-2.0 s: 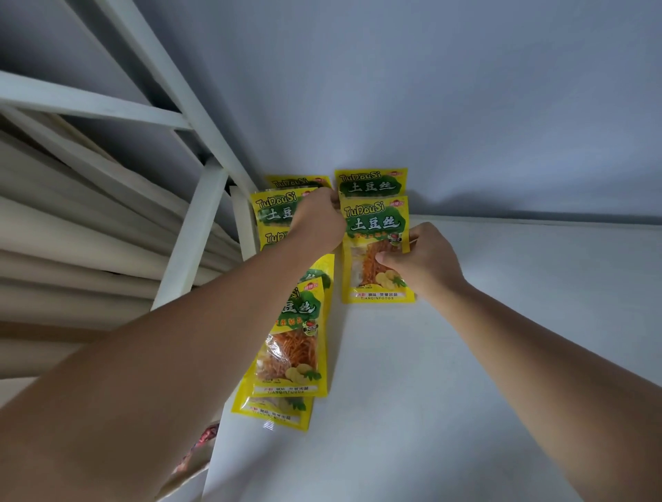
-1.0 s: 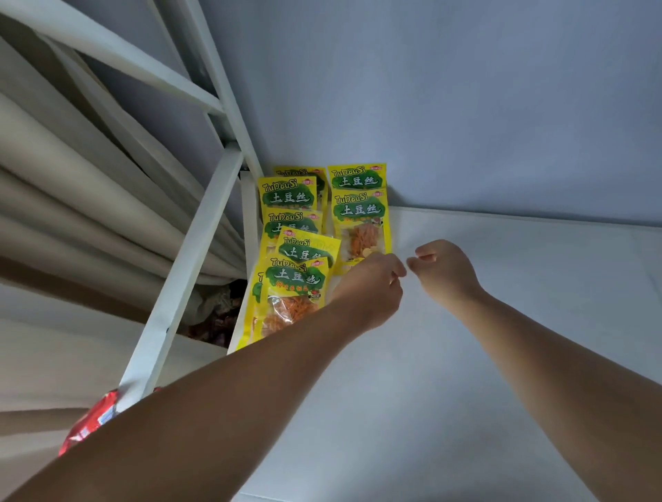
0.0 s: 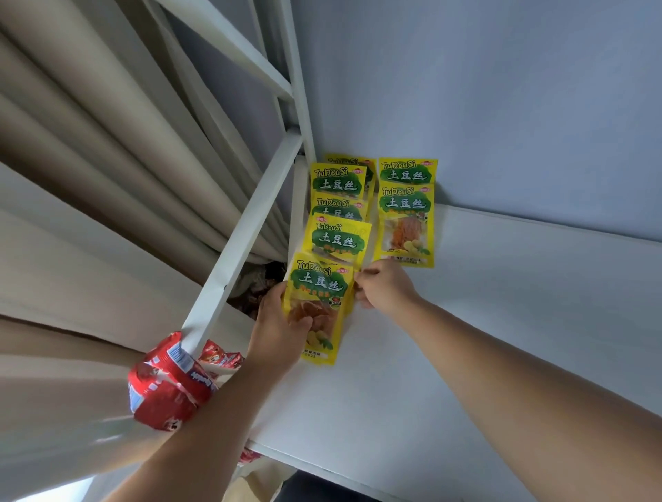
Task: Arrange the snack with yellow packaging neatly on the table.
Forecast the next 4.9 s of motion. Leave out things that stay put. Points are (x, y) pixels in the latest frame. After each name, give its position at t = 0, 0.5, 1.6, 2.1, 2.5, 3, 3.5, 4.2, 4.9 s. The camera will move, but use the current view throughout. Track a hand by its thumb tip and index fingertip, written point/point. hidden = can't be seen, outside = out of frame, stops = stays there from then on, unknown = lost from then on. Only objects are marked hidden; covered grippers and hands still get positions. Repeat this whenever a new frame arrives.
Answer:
yellow snack packet: (318, 303) (316, 317) stops
left hand: (307, 318)/(290, 285) (302, 307)/(295, 310) (431, 286)/(428, 268) outside outside outside outside outside outside
right hand: (355, 275)/(356, 289) (352, 268)/(358, 280) (487, 296)/(493, 300) outside outside outside outside outside outside

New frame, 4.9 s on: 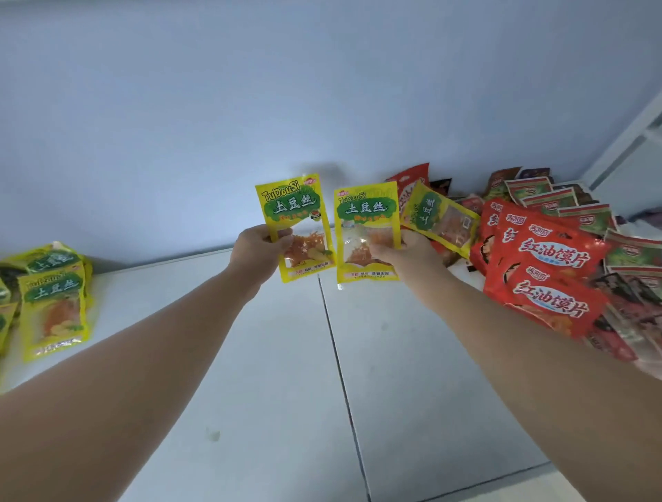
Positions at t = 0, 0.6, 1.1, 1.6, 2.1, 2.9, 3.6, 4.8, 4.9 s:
yellow snack packet: (297, 228) (179, 287) (72, 335) (34, 331) (48, 299) (45, 292) stops
yellow snack packet: (368, 233) (222, 297) (130, 336) (51, 363) (48, 348) (47, 349) (42, 351) stops
left hand: (290, 236)/(290, 231) (176, 299)/(175, 294) (69, 347)/(67, 344) (25, 336)/(23, 346) (2, 327)/(17, 327) outside/(1, 335) outside (227, 344)/(237, 336) (267, 354)/(273, 348)
right hand: (369, 247)/(372, 241) (225, 319)/(232, 309) (137, 356)/(139, 347) (58, 384)/(58, 376) (43, 366)/(55, 357) (39, 365)/(45, 360) (46, 360)/(80, 343) (277, 380)/(284, 374) (318, 385)/(322, 381)

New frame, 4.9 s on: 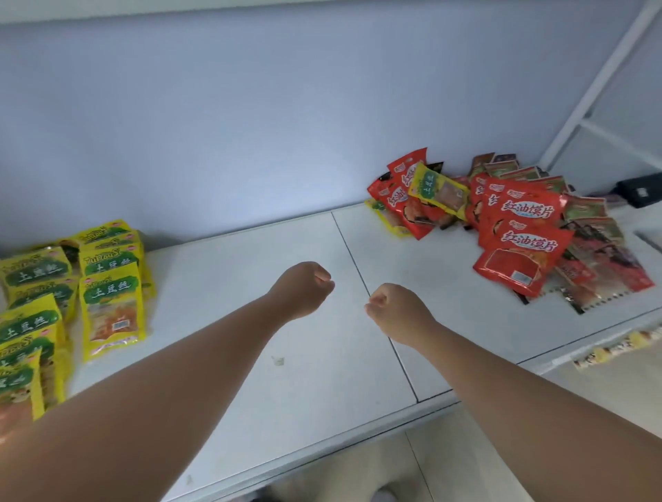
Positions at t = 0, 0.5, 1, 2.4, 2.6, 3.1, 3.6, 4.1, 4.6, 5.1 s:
yellow snack packet: (388, 218) (388, 218) (388, 218) (360, 208) (355, 205) (364, 214) (339, 245) (246, 277) (178, 307) (125, 344)
yellow snack packet: (440, 191) (440, 191) (437, 196) (409, 190) (397, 205) (408, 218) (388, 240) (314, 262) (248, 284) (215, 307)
left hand: (329, 281)/(330, 281) (359, 266)/(359, 276) (375, 236)/(378, 239) (361, 216)/(363, 212) (353, 214)/(356, 210) (361, 228)/(362, 221) (336, 263)/(337, 255) (242, 301)/(244, 291) (167, 329)/(167, 327) (110, 354)/(111, 357)
right hand: (370, 305)/(371, 304) (426, 292)/(428, 293) (461, 208)/(461, 202) (431, 184)/(429, 186) (423, 196)/(424, 199) (424, 219)/(419, 215) (403, 259)/(399, 248) (308, 292)/(308, 277) (240, 311)/(239, 297) (214, 329)/(213, 319)

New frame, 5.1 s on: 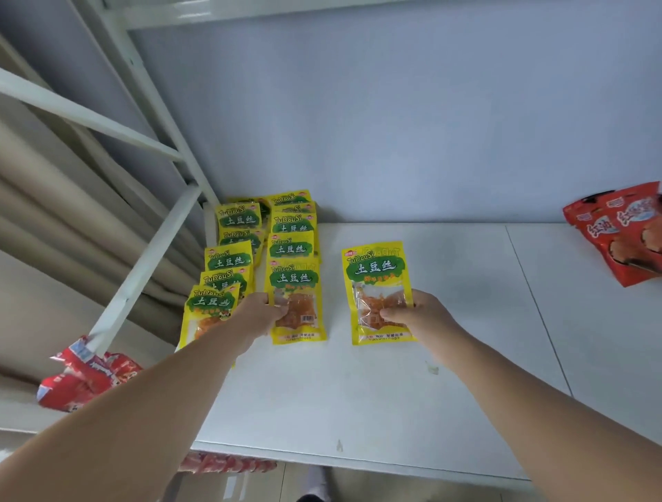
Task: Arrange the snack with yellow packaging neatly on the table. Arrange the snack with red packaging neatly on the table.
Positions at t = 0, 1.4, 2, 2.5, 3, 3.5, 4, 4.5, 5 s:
yellow snack packet: (207, 318) (207, 318) (207, 318) (217, 324) (223, 310) stops
yellow snack packet: (296, 300) (264, 299) hidden hidden hidden hidden hidden hidden hidden
yellow snack packet: (379, 293) (286, 306) stops
left hand: (286, 306)/(286, 308) (248, 276)/(252, 274) (253, 307)/(256, 293) (227, 347)/(209, 307) (232, 326)/(220, 297) (301, 319)/(302, 309) (526, 405)/(517, 387) (601, 392)/(589, 386) outside/(656, 344)
right hand: (381, 316)/(381, 305) (285, 318)/(307, 306) (296, 312)/(312, 306) (290, 311)/(302, 298) (312, 314)/(322, 303) (352, 330)/(354, 331) (600, 429)/(596, 419) outside outside

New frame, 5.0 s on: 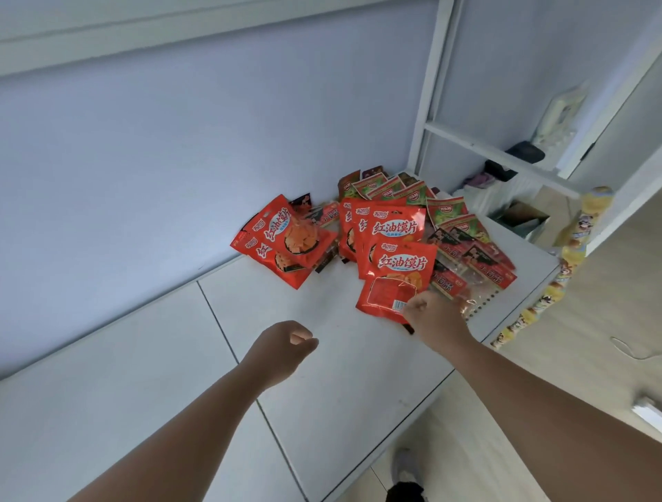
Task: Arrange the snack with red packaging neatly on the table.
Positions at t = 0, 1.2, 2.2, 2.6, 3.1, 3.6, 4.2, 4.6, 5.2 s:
red snack packet: (396, 281) (395, 275) (309, 246) (227, 274) (80, 358) (33, 370) outside outside outside
red snack packet: (394, 230) (390, 227) (370, 239) (315, 290) (206, 379) (170, 385) (136, 392) (87, 401) (50, 401)
left hand: (314, 338)/(312, 338) (400, 281)/(371, 271) (320, 267)/(303, 257) (238, 293)/(225, 284) (88, 378)/(85, 366) (44, 394)/(28, 384) outside outside outside
right hand: (404, 305)/(408, 307) (398, 233)/(403, 238) (372, 249)/(371, 244) (318, 301)/(313, 289) (200, 386)/(207, 367) (165, 395)/(167, 380) (124, 396)/(137, 381) (60, 411)/(96, 390) (31, 406)/(58, 388)

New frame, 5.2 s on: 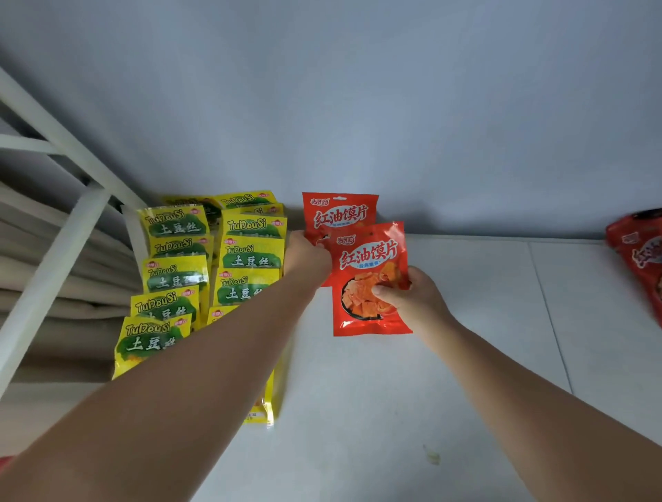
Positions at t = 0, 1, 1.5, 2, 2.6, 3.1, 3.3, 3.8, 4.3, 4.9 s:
red snack packet: (337, 230) (325, 210) (325, 210) (325, 210) (325, 210) (325, 210) (325, 210) hidden hidden hidden
red snack packet: (370, 279) (334, 271) stops
left hand: (317, 241)/(313, 235) (306, 267)/(307, 241) (334, 274)/(338, 263) (430, 345)/(424, 341) outside/(612, 476) outside outside outside outside outside
right hand: (370, 281)/(381, 274) (329, 271)/(358, 262) (379, 286)/(387, 284) (474, 381)/(477, 382) outside outside outside outside outside outside

